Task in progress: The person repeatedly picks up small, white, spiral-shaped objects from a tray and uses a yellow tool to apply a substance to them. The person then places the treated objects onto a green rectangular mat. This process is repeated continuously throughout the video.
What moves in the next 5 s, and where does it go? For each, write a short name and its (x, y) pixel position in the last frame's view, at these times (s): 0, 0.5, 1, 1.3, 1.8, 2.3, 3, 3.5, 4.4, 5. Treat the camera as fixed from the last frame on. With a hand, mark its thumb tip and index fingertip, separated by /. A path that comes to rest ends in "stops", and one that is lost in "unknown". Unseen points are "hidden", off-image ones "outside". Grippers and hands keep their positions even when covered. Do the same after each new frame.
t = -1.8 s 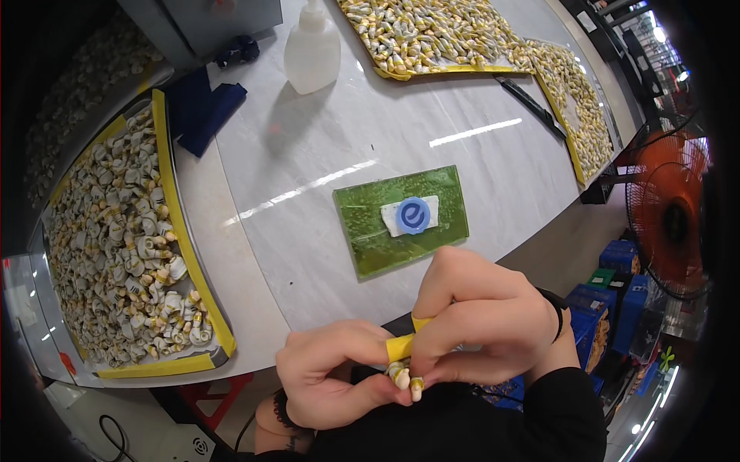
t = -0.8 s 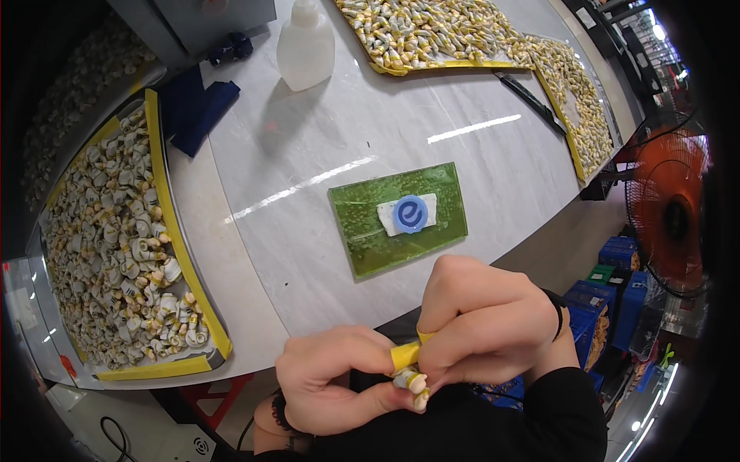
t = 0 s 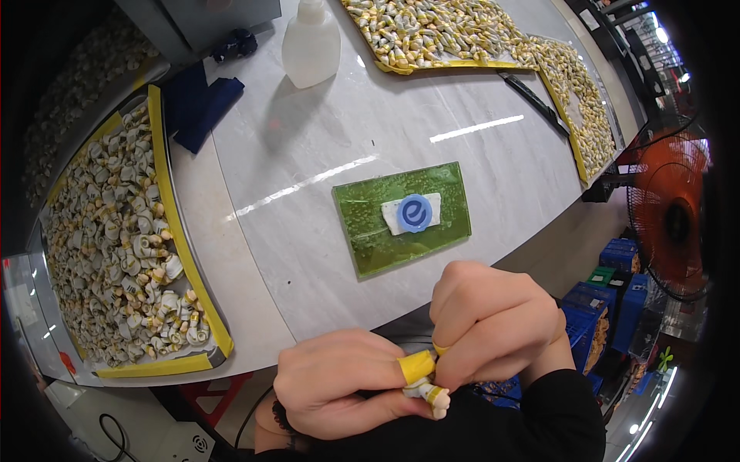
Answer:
white and gold figurine torso: (429, 395) (389, 416) hidden hidden hidden hidden hidden hidden hidden hidden
white and gold figurine torso: hidden hidden hidden hidden hidden outside (345, 432) (351, 423) (359, 390) (404, 373)
small white and gold figurine arm: hidden hidden hidden hidden hidden hidden hidden hidden (413, 216) (415, 360)
left hand: (430, 397)/(414, 371) (373, 416)/(365, 394) (76, 129)/(71, 101) (84, 101)/(77, 80) outside outside/(333, 458) (344, 456)/(356, 404) (347, 455)/(360, 400) (330, 409)/(367, 366) (376, 369)/(405, 364)
right hand: (438, 389)/(438, 380) (432, 385)/(429, 367) (474, 340)/(487, 329) (517, 308)/(532, 294) (503, 43)/(498, 31) (484, 36)/(476, 27) (486, 39)/(486, 30) (488, 193)/(492, 191) (443, 217)/(433, 215) (448, 342)/(432, 351)

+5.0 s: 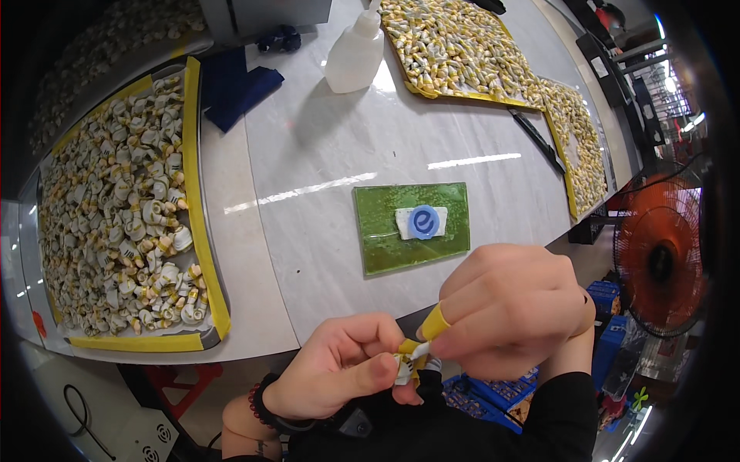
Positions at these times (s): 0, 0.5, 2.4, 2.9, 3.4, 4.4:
white and gold figurine torso: (404, 368) (407, 374) (406, 387) (415, 382) (411, 380) (394, 383)
small white and gold figurine arm: (421, 350) (418, 361) (435, 381) (433, 392) (427, 386) (417, 371)
left hand: (380, 360)/(402, 361) (393, 353)/(406, 369) (406, 415)/(378, 364) (412, 403)/(408, 386) (410, 398)/(411, 380) (378, 382)/(377, 349)
right hand: (450, 336)/(440, 340) (445, 354)/(445, 354) (451, 369)/(453, 367) (454, 372)/(461, 382) (441, 371)/(453, 376) (423, 363)/(430, 355)

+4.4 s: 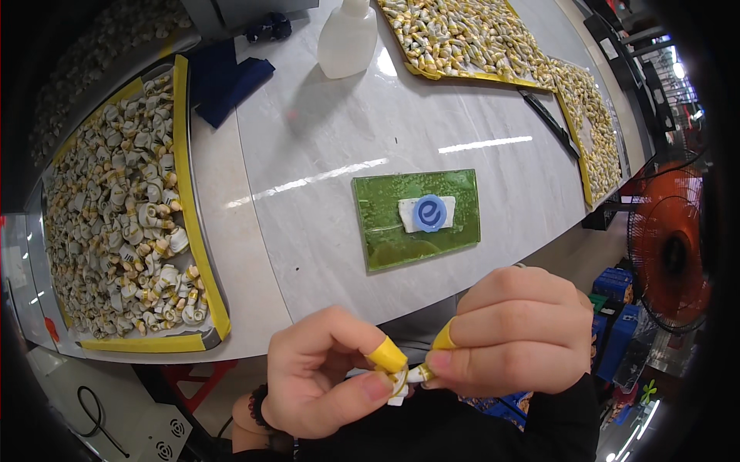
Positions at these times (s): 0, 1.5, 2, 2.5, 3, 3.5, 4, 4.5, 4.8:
white and gold figurine torso: (397, 386) (343, 345) (357, 345) (353, 347) (355, 353) (351, 352) (389, 383) (406, 383) (409, 367)
small white and gold figurine arm: (420, 374) hidden (372, 360) (371, 364) (378, 370) (376, 369) (420, 397) (429, 396) (433, 384)
small white and gold figurine arm: hidden hidden hidden hidden hidden (431, 216) (428, 370) (426, 374) (434, 359)
left hand: (379, 384)/(380, 349) (341, 373)/(347, 305) (363, 375)/(353, 307) (352, 379)/(353, 310) (354, 391)/(355, 315) (364, 391)/(332, 312) (418, 412)/(381, 355) (424, 393)/(408, 363) (437, 387)/(412, 346)
right hand: (427, 365)/(434, 358) (588, 138)/(586, 127) (592, 130)/(586, 122) (487, 224)/(465, 208) (464, 214)/(453, 212) (453, 223)/(449, 218) (451, 359)/(448, 358) (437, 367)/(450, 363) (457, 355)/(454, 347)

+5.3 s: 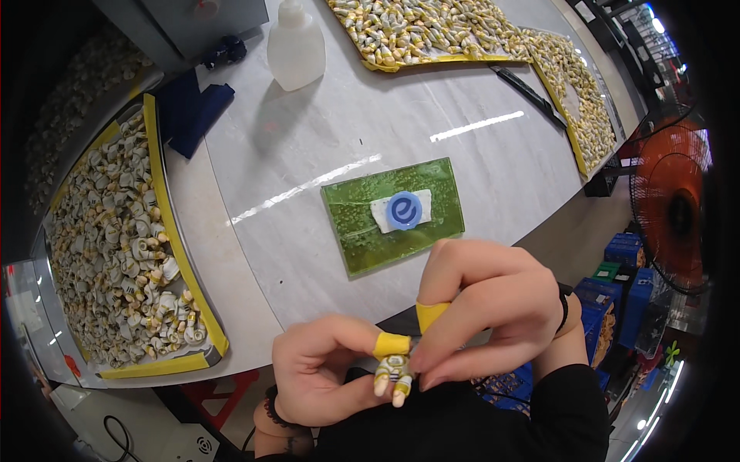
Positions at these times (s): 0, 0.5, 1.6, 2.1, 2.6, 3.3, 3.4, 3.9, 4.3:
white and gold figurine torso: hidden hidden hidden (309, 413) (320, 378) (340, 380) (340, 380) (382, 375) (389, 375)
small white and gold figurine arm: (383, 383) (415, 389) hidden hidden hidden hidden hidden hidden hidden
small white and gold figurine arm: (401, 390) (417, 382) hidden hidden hidden hidden hidden hidden hidden
small white and gold figurine arm: hidden hidden hidden hidden (444, 221) (422, 214) (421, 230) (400, 369) (386, 367)
left hand: (388, 383)/(384, 345) (406, 386)/(403, 357) (27, 197)/(42, 174) (306, 434)/(304, 381) (302, 402)/(343, 338) (324, 415)/(351, 348) (318, 413)/(351, 352) (347, 367)/(386, 367) (360, 363)/(390, 370)
right hand: (433, 370)/(423, 356) (419, 385)/(419, 369) (550, 100)/(553, 91) (465, 25)/(457, 14) (457, 218)/(445, 213) (449, 207)/(433, 200) (446, 213)/(430, 207) (423, 334)/(418, 346) (424, 355)/(405, 359)

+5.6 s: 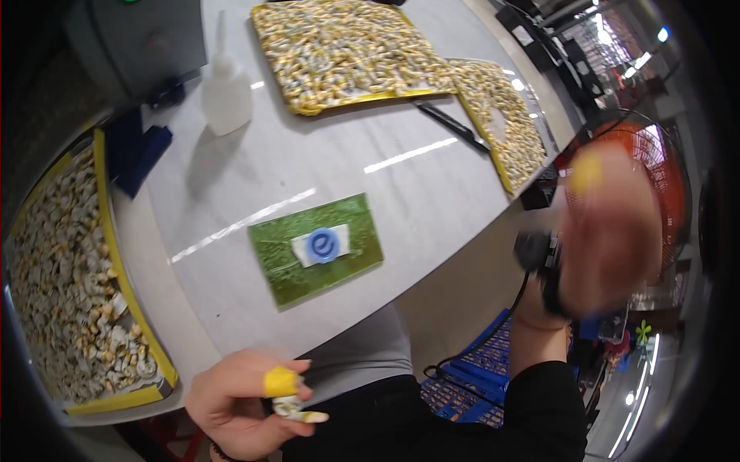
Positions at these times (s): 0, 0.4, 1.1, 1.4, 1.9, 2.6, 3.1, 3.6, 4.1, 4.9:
white and gold figurine torso: (288, 405) (273, 385) (275, 391) (283, 393) (283, 395) (329, 391) (331, 391) (324, 392) (333, 410) hidden
small white and gold figurine arm: (312, 417) (291, 396) (296, 402) (306, 406) (306, 407) (353, 398) (356, 399) (325, 403) (350, 422) hidden
small white and gold figurine arm: hidden hidden (403, 228) (390, 258) (368, 309) (334, 381) (336, 379) (341, 407) (345, 411) hidden
left hand: (310, 426)/(286, 377) (293, 406)/(270, 360) (300, 416)/(272, 366) (304, 417)/(279, 368) (305, 421)/(278, 373) (363, 405)/(312, 380) (359, 394)/(318, 374) (341, 417)/(322, 365) (344, 421)/(324, 391) (57, 115)/(56, 88)
right hand: (566, 192)/(580, 164) (508, 123)/(505, 116) (418, 219)/(394, 213) (367, 243)/(340, 240) (354, 245)/(334, 243) (347, 373)/(349, 370) (354, 371)/(349, 368) (349, 397)/(343, 379) (365, 405)/(341, 391) (445, 312)/(455, 298)

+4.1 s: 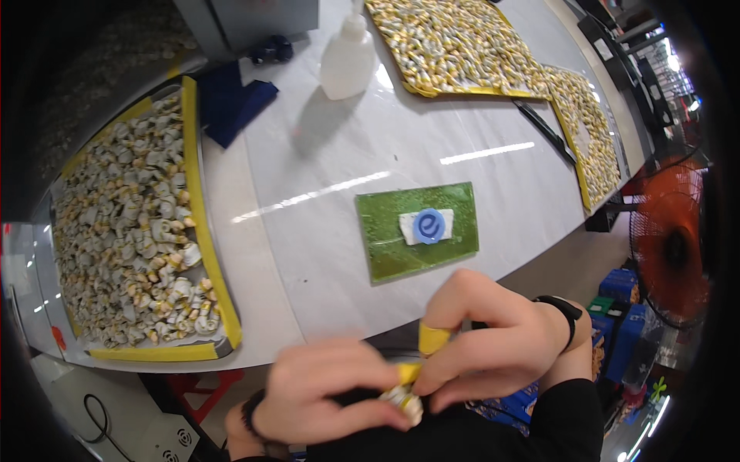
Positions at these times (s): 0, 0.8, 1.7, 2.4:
white and gold figurine torso: hidden hidden (377, 429) (388, 393)
small white and gold figurine arm: hidden hidden (476, 60) (440, 231)
left hand: (406, 413)/(395, 380) (123, 65)/(121, 40) (377, 454)/(408, 417) (381, 423)/(395, 376)
right hand: (438, 400)/(424, 384) (528, 316)/(543, 303) (480, 61)/(475, 53) (470, 232)/(455, 220)

